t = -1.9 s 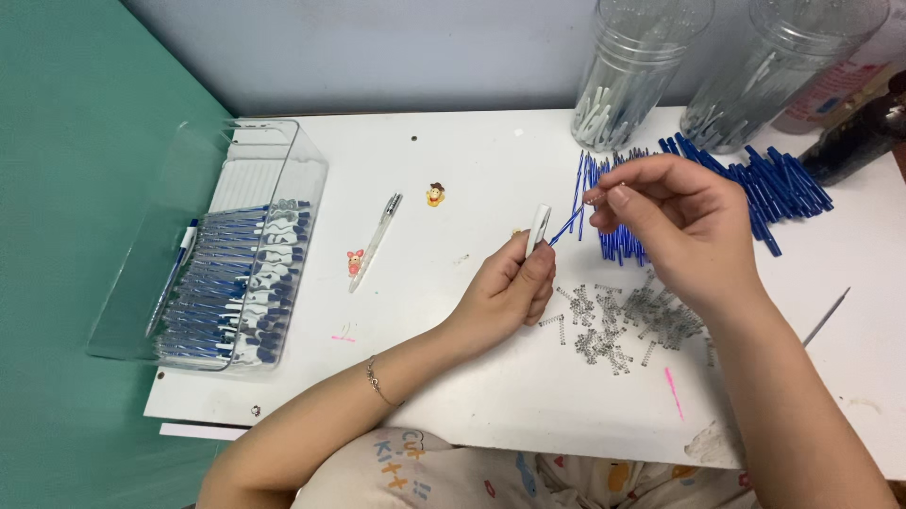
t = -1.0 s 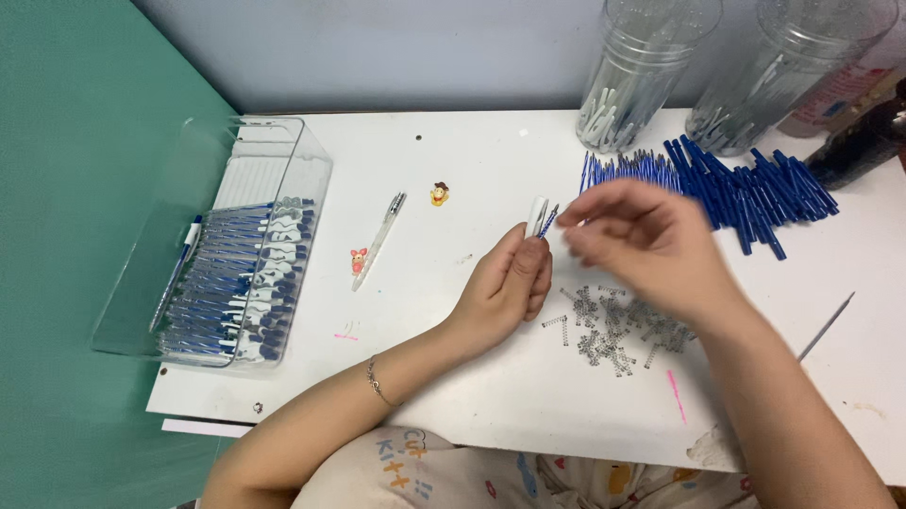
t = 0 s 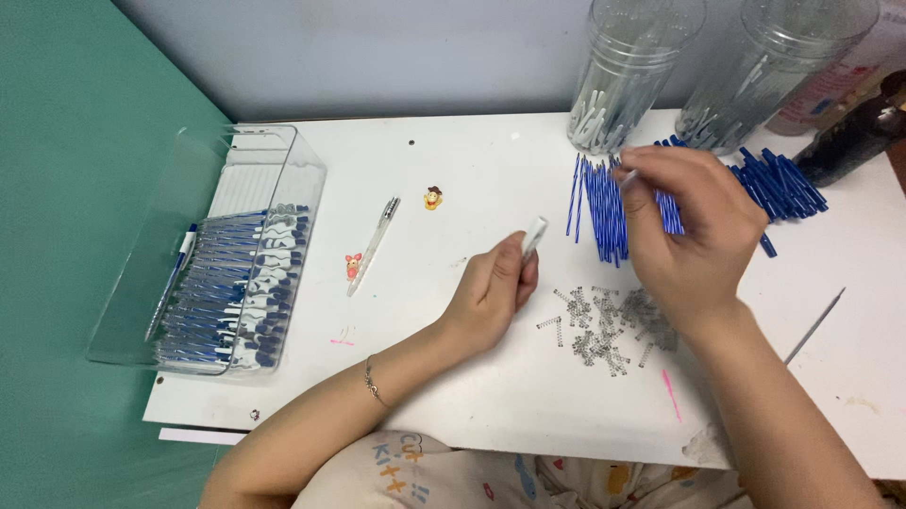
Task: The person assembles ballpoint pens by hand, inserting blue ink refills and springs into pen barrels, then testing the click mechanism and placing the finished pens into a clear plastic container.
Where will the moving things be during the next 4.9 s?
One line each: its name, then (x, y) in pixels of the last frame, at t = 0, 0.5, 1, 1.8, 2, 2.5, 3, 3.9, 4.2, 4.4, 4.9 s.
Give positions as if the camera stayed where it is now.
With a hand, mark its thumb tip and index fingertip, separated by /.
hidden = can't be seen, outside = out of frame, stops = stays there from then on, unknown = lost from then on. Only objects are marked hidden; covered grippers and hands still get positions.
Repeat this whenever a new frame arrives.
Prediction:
clear pen barrel with white clip: (532, 239) (547, 251) (542, 242) (544, 259) (539, 253) (521, 236) (524, 245) (555, 275) (568, 285) (571, 288) (547, 264)
thin blue ink refill: (624, 175) (622, 169) (595, 186) (595, 174) (606, 177) hidden hidden hidden hidden hidden hidden
dark blue pen plunger: hidden hidden hidden hidden hidden hidden hidden (627, 251) (620, 259) (620, 263) (586, 262)
left hand: (515, 239)/(523, 287) (526, 249)/(530, 294) (521, 244)/(524, 291) (528, 252)/(537, 297) (526, 257)/(546, 281) (515, 253)/(531, 242) (520, 252)/(525, 246) (543, 280)/(572, 285) (548, 290)/(577, 293) (551, 295)/(581, 286) (533, 268)/(556, 250)
right hand: (634, 168)/(626, 166) (618, 199)/(597, 190) (593, 202)/(578, 199) (563, 231)/(550, 235) (584, 248)/(549, 237) (754, 197)/(754, 209) (741, 245)/(745, 235) (642, 261)/(628, 237) (627, 260)/(619, 249) (628, 265)/(611, 252) (601, 269)/(581, 238)

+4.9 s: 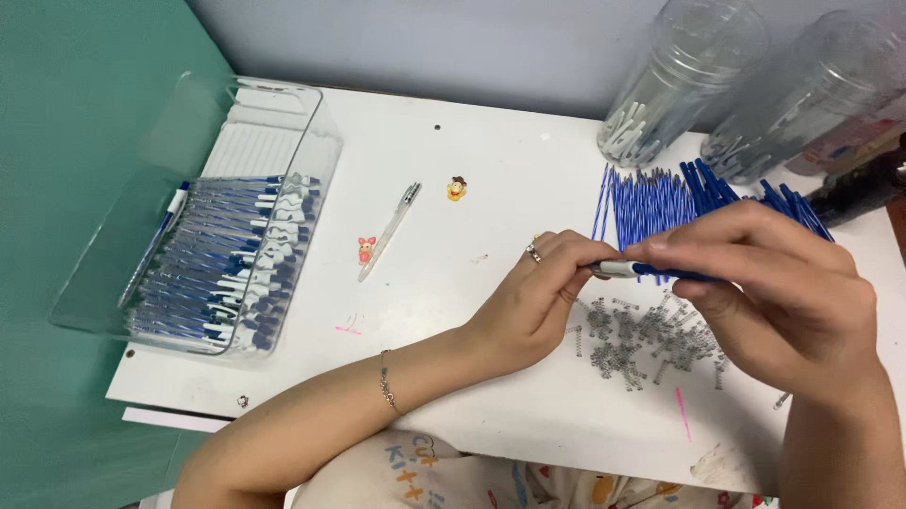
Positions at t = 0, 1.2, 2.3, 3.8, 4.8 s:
clear pen barrel with white clip: (609, 269) (611, 262) (594, 211) hidden hidden
dark blue pen plunger: (662, 271) hidden (641, 197) hidden hidden
assembled blue and white pen: (154, 245) (154, 245) (154, 245) hidden (219, 261)
left hand: (584, 271)/(614, 256) (592, 277)/(611, 264) (560, 228)/(584, 198) (170, 230)/(190, 211) (172, 238)/(196, 202)
right hand: (678, 281)/(660, 246) (631, 235)/(635, 228) (643, 229)/(668, 174) (562, 292)/(542, 254) (561, 296)/(540, 258)

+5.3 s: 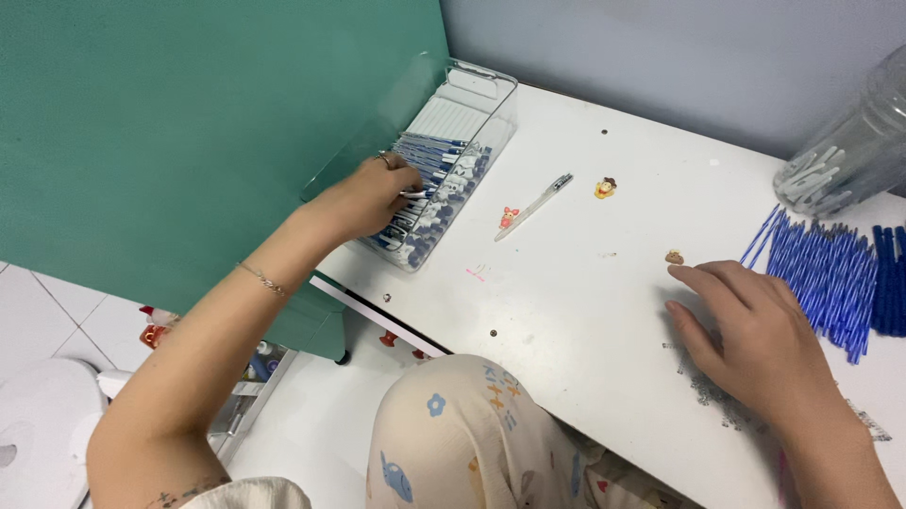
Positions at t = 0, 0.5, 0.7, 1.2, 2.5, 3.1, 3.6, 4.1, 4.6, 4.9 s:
assembled blue and white pen: (401, 194) (392, 183) (411, 163) (425, 158) hidden hidden hidden hidden hidden hidden
thin blue ink refill: hidden hidden hidden hidden hidden hidden hidden (844, 251) (742, 280) (734, 284)
left hand: (403, 196)/(420, 190) (381, 188)/(398, 178) (400, 170)/(424, 159) (410, 189)/(459, 174) (564, 199)/(563, 174) (635, 264)/(670, 252) (688, 336)/(692, 330) (681, 279)/(694, 288) (661, 254)/(673, 258) (664, 255)/(678, 260)
right hand: (681, 311)/(675, 272) (679, 316)/(675, 278) (679, 318)/(674, 282) (677, 321)/(671, 287) (723, 333)/(723, 323) (721, 322)/(722, 322) (816, 280)/(838, 285) (857, 270)/(845, 265) (762, 297)/(755, 288) (751, 297)/(745, 294)

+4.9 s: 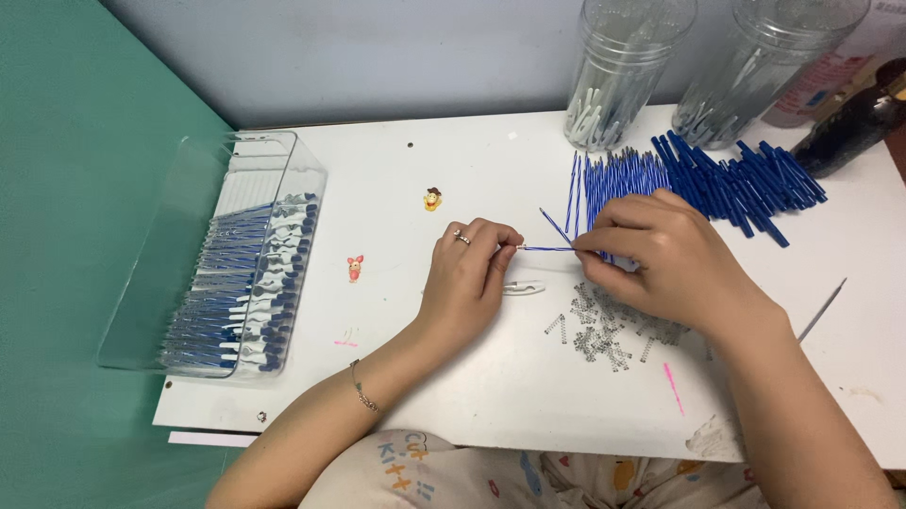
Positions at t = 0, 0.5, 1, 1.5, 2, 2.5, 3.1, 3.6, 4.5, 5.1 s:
clear pen barrel with white clip: (508, 290) (508, 290) (508, 278) (516, 266) (542, 256) (524, 262) (514, 268) (510, 266) (473, 247) (502, 248)
thin blue ink refill: (566, 249) (560, 253) (584, 237) (570, 241) hidden hidden hidden hidden hidden hidden
small metal spring: (521, 247) (537, 248) (553, 248) hidden hidden hidden hidden hidden hidden hidden
dark blue pen plunger: hidden hidden hidden hidden hidden hidden hidden hidden (610, 201) (585, 247)
left hand: (503, 247)/(516, 245) (518, 254)/(526, 254) (517, 281)/(504, 273) (520, 273)/(504, 268) (526, 276)/(520, 259) (497, 248)/(517, 235) (498, 255)/(522, 243) (499, 253)/(523, 243) (507, 251)/(516, 238) (514, 265)/(540, 248)
right hand: (583, 255)/(578, 254) (579, 254)/(573, 255) (623, 228)/(595, 231) (633, 228)/(593, 234) (557, 267)/(525, 267) (686, 172)/(699, 162) (688, 166)/(699, 166) (674, 160)/(676, 158) (619, 201)/(617, 194) (605, 245)/(590, 239)

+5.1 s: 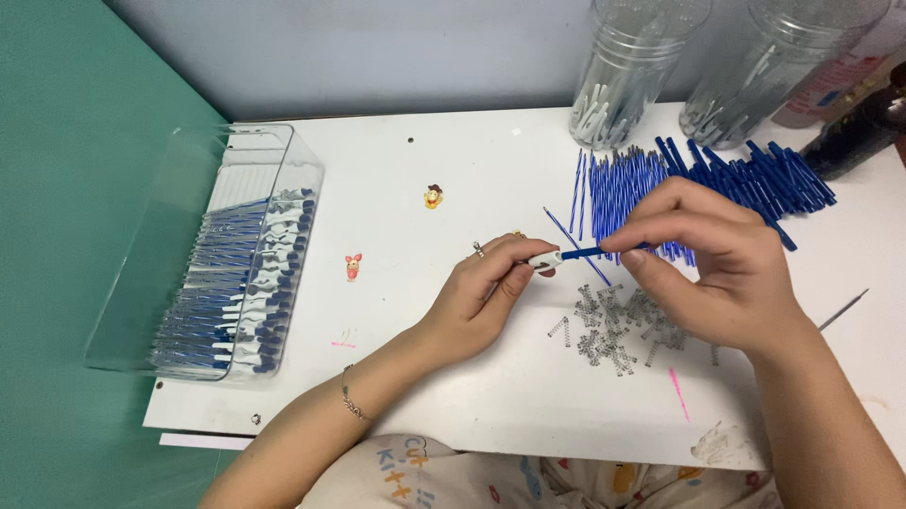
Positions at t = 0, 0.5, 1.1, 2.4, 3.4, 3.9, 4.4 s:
clear pen barrel with white clip: (541, 262) (552, 283) (554, 305) (555, 291) (570, 289) (543, 321) (496, 261)
dark blue pen plunger: (602, 250) (594, 276) (560, 310) (585, 284) (591, 268) (588, 265) (517, 208)
left hand: (525, 268)/(552, 249) (540, 288)/(563, 269) (551, 303)/(575, 298) (543, 296)/(571, 281) (553, 296)/(582, 275) (552, 296)/(597, 300) (508, 270)/(533, 240)
right hand: (623, 248)/(607, 242) (614, 280)/(580, 255) (595, 320)/(572, 318) (600, 288)/(603, 267) (592, 263)/(596, 253) (594, 265)/(583, 253) (587, 244)/(582, 194)

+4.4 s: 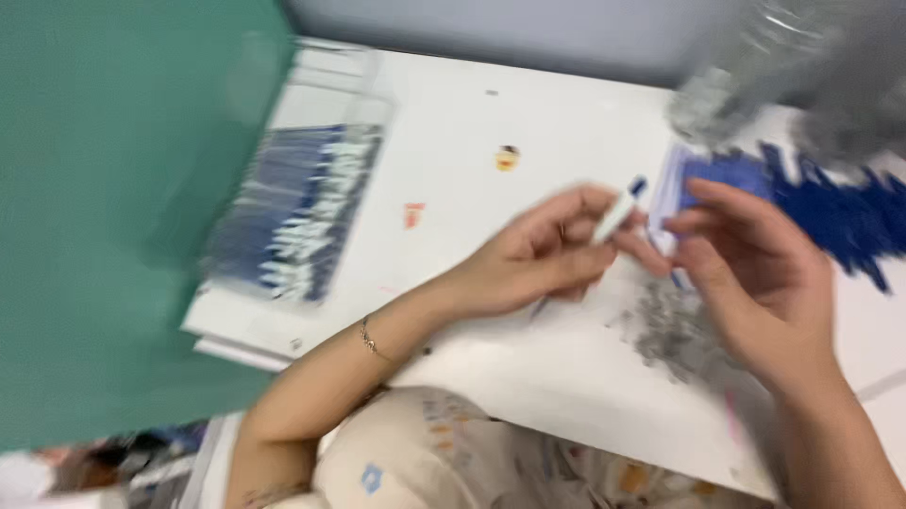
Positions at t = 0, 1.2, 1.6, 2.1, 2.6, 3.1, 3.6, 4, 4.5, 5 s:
clear plastic jar of pen barrels: (743, 71) (743, 71) (710, 57) (741, 24) (692, 181) (706, 171) (681, 193) (659, 205) (641, 211) (659, 192)
bunch of clear pen barrels: hidden hidden hidden hidden hidden hidden hidden hidden (628, 212) (591, 178)
left hand: (610, 252)/(641, 226) (787, 33)/outside (829, 43)/outside outside (590, 133)/(622, 124) (609, 194)/(571, 67) (609, 246)/(634, 156) (606, 249)/(591, 211) (569, 236)/(557, 234) (515, 224)/(486, 227)
right hand: (685, 243)/(691, 188) (625, 254)/(625, 247) (623, 254)/(621, 243) (683, 210)/(859, 144) (704, 217)/(814, 146) (713, 212)/(844, 140) (707, 219)/(803, 156) (674, 231)/(760, 164) (656, 242)/(729, 167) (680, 229)/(766, 153)

